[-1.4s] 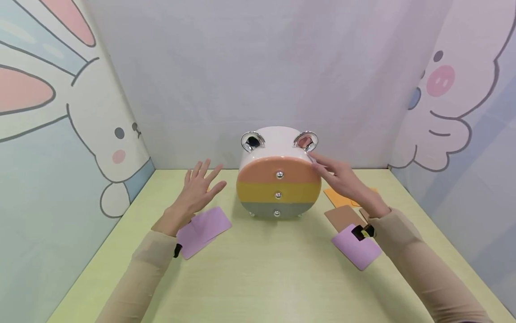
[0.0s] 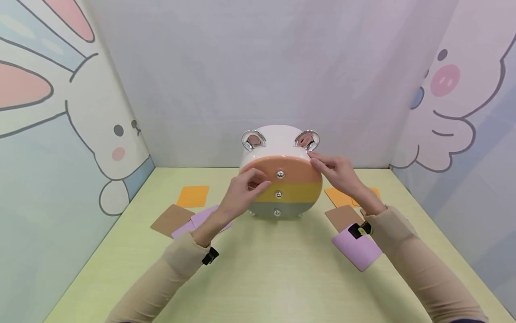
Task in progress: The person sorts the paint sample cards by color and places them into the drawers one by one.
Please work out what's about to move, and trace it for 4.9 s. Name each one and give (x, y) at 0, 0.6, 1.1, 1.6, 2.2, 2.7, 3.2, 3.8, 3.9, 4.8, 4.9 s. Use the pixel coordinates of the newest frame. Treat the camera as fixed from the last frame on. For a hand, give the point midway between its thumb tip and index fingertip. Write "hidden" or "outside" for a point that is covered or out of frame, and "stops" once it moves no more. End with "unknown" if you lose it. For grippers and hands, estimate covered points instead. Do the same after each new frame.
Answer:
peach-orange drawer with silver knob: (281, 170) (281, 170) (280, 170) (281, 172) (282, 179) (283, 188) (283, 193) stops
left hand: (269, 184) (286, 177) (286, 174) (287, 177) (289, 187) (291, 200) (290, 209) (291, 216) (291, 218) (219, 189) (220, 196)

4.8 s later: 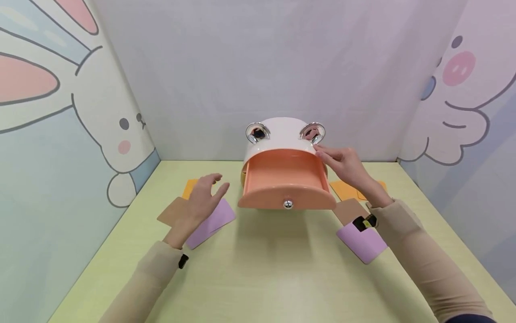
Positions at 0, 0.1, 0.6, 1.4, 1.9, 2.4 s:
purple paint sample card: (220, 214) (220, 214) (220, 214) (225, 212) (223, 198) (224, 183)
left hand: (223, 181) (224, 189) (224, 212) (224, 212) (221, 198) (221, 183)

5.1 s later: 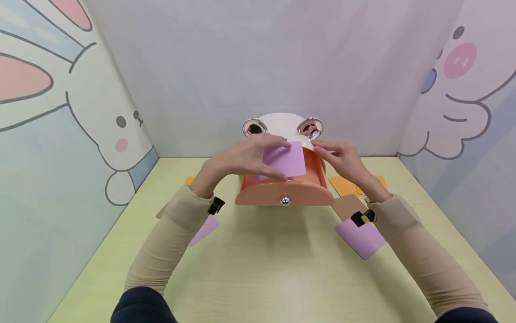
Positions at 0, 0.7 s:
purple paint sample card: (281, 161) (280, 173)

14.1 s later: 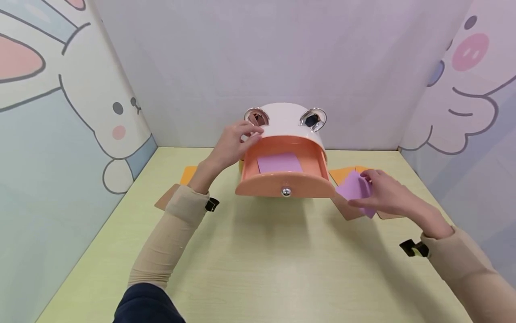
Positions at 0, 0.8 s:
purple paint sample card: (356, 192) (346, 153)
right hand: (359, 192) (346, 154)

